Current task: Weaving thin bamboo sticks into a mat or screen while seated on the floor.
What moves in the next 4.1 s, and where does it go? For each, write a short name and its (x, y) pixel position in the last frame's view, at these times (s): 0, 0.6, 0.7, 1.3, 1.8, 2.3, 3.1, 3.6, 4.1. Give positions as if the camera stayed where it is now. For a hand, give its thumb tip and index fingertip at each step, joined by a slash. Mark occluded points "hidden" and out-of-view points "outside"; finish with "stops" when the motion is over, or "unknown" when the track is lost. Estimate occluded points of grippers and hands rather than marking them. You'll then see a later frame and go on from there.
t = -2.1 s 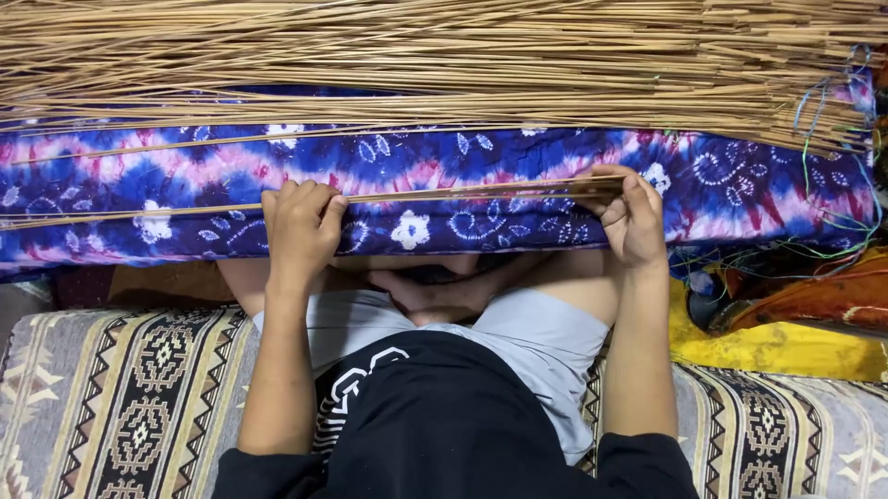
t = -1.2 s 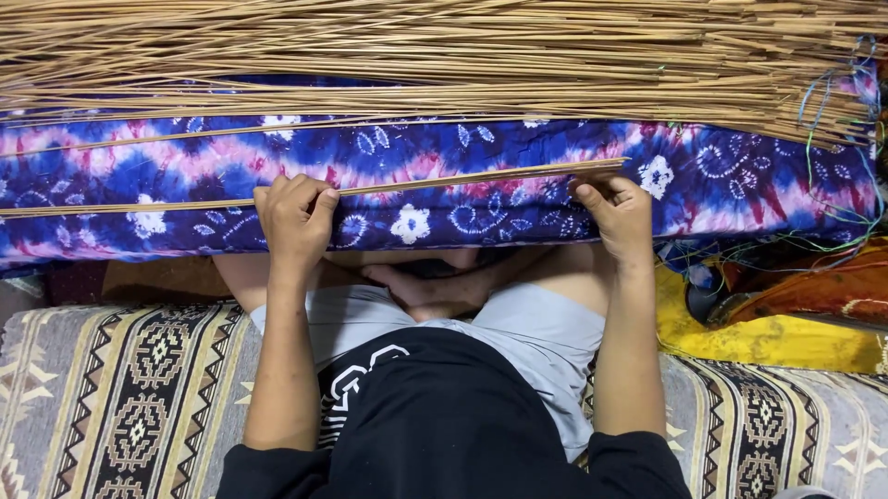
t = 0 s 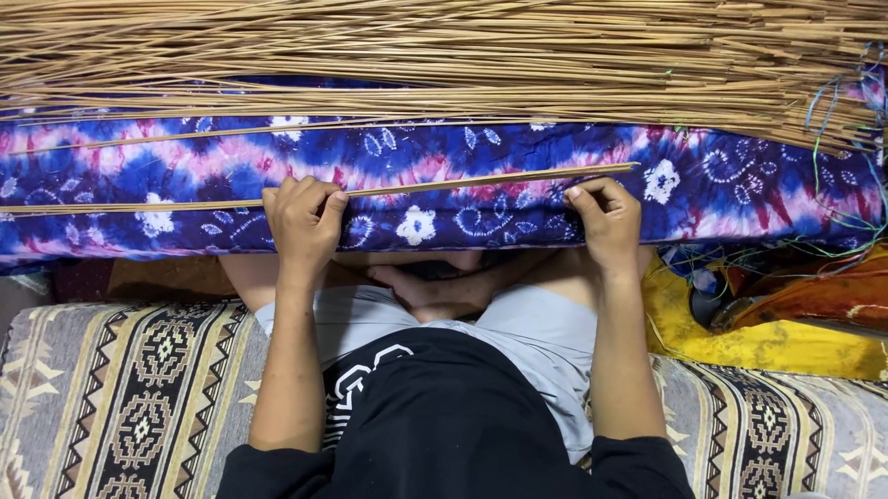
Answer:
right hand: (570, 187)/(569, 191) (506, 229)/(507, 234) (532, 227)/(532, 240) (664, 223)/(676, 197) (607, 198)/(604, 188) (611, 192)/(602, 189) (591, 196)/(596, 187) (597, 187)/(593, 184) (606, 184)/(594, 183)

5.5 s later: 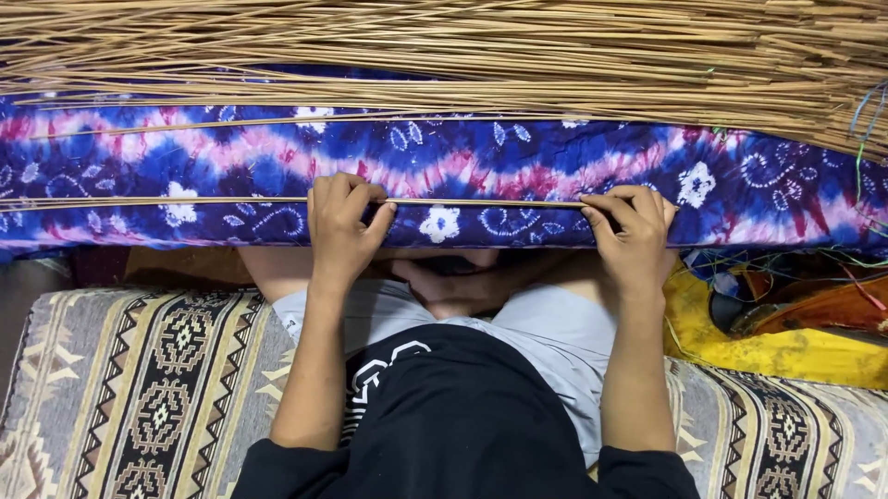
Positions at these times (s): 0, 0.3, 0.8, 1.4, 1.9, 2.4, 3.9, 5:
small bunch of bamboo sticks: (394, 201) (393, 202) (392, 204) (367, 201) stops
single thin bamboo stick: hidden hidden hidden (411, 114) (416, 139) (415, 206) (467, 257) (305, 259)
left hand: (392, 204)/(381, 201) (389, 198)/(379, 200) (392, 204)/(383, 202) (375, 131)/(372, 120) (355, 145)/(354, 143) (399, 205)/(390, 219) (414, 248)/(388, 261) (423, 245)/(395, 263)
right hand: (584, 207)/(585, 202) (584, 205)/(586, 199) (581, 209)/(586, 202) (553, 150)/(552, 128) (568, 142)/(564, 136) (543, 210)/(548, 210) (523, 269)/(527, 270) (483, 247)/(491, 243)

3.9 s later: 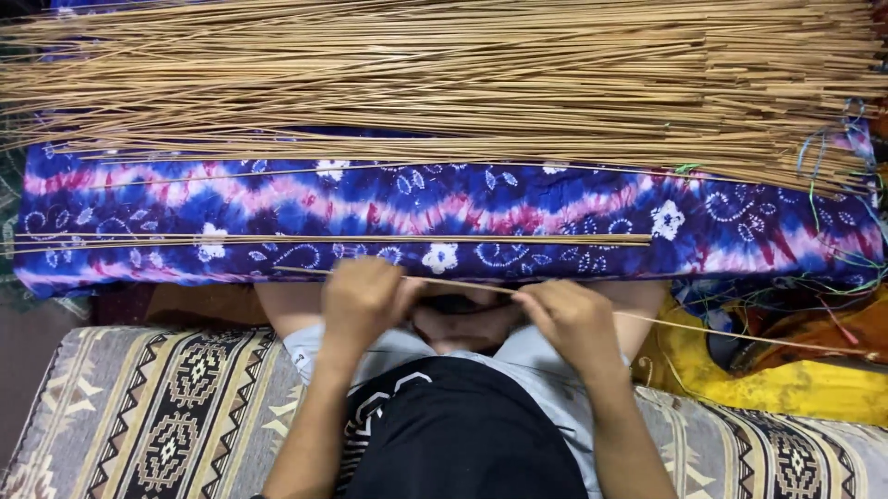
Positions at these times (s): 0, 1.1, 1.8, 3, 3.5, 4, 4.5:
single thin bamboo stick: (465, 284) (322, 285) (423, 240) (353, 273) (434, 242) (467, 293) (416, 289)
left hand: (418, 276)/(395, 288) (426, 272)/(401, 289) (363, 232)/(333, 237) (395, 269)/(373, 285) (315, 247)/(288, 253) (453, 280)/(437, 274) (442, 292)/(422, 300)
right hand: (516, 295)/(519, 296) (480, 275)/(487, 273) (553, 271)/(551, 272) (517, 263)/(513, 260) (595, 270)/(589, 269) (481, 302)/(477, 297) (469, 291)/(471, 290)

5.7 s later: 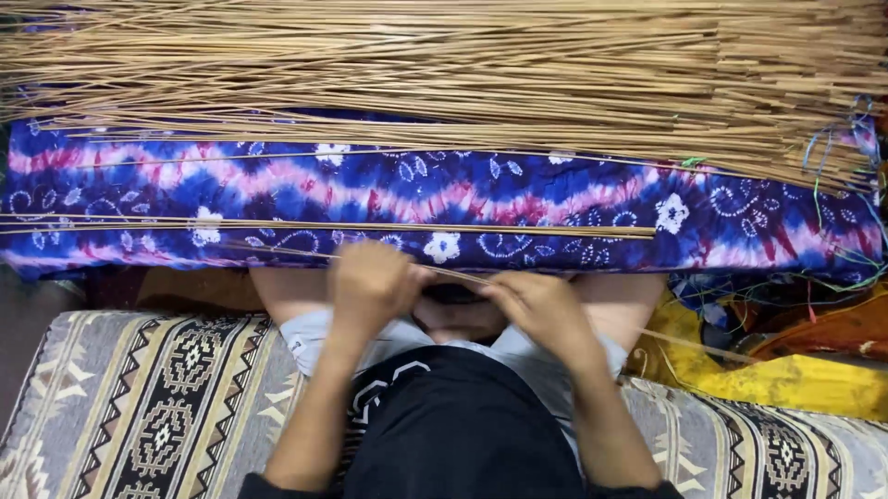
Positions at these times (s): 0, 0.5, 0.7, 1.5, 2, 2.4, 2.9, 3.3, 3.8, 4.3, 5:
single thin bamboo stick: (458, 276) (417, 293) (359, 261) (397, 272) (406, 259) (378, 257) (359, 259) (375, 255) (359, 256) (358, 252) hidden
left hand: (425, 266)/(400, 281) (451, 295)/(431, 301) (343, 262)/(316, 280) (387, 273)/(370, 286) (343, 256)/(312, 274) (374, 258)/(356, 271) (349, 262)/(324, 272) (362, 258)/(344, 263) (367, 256)/(347, 258) (375, 251)/(354, 251) (324, 225)/(314, 217)
right hand: (485, 289)/(483, 289) (469, 297)/(476, 291) (565, 268)/(563, 265) (547, 277)/(553, 275) (558, 275)/(565, 280) (551, 255)/(552, 255) (551, 262)/(558, 261) (548, 274)/(555, 274) (558, 263)/(568, 261) (547, 246)/(545, 238) (577, 233)/(574, 220)

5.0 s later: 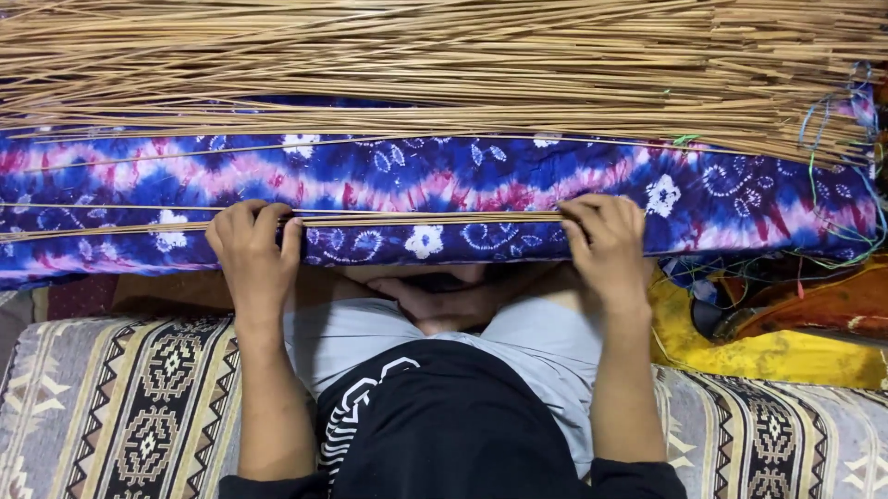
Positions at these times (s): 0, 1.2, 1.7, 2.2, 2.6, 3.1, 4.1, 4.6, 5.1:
small bunch of bamboo sticks: (361, 219) (371, 228) (374, 220) (386, 222) (374, 228) (385, 220) (370, 218) stops
left hand: (297, 221)/(284, 214) (375, 228)/(355, 229) (385, 223)/(362, 222) (395, 225)/(376, 226) (412, 230)/(394, 234) (382, 218)/(376, 220) (367, 220)/(351, 215) stops
right hand: (564, 220)/(561, 206) (686, 182)/(650, 166) (657, 183)/(638, 174) (668, 184)/(619, 173) (662, 188)/(642, 180) (565, 223)/(573, 229) (575, 217)/(582, 210) (583, 213)/(583, 210) (584, 211)/(588, 211)

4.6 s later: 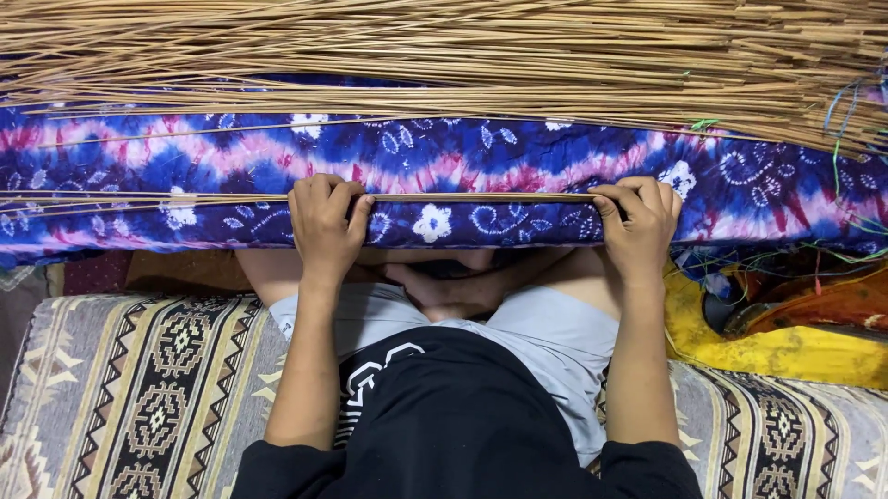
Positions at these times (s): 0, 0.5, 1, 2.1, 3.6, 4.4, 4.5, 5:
right hand: (594, 194)/(594, 192) (595, 193)/(599, 194) (596, 192)/(597, 192) (598, 190)/(602, 190) (622, 168)/(624, 173) (667, 164)/(634, 154) (667, 170)/(634, 169) (648, 157)/(627, 144)

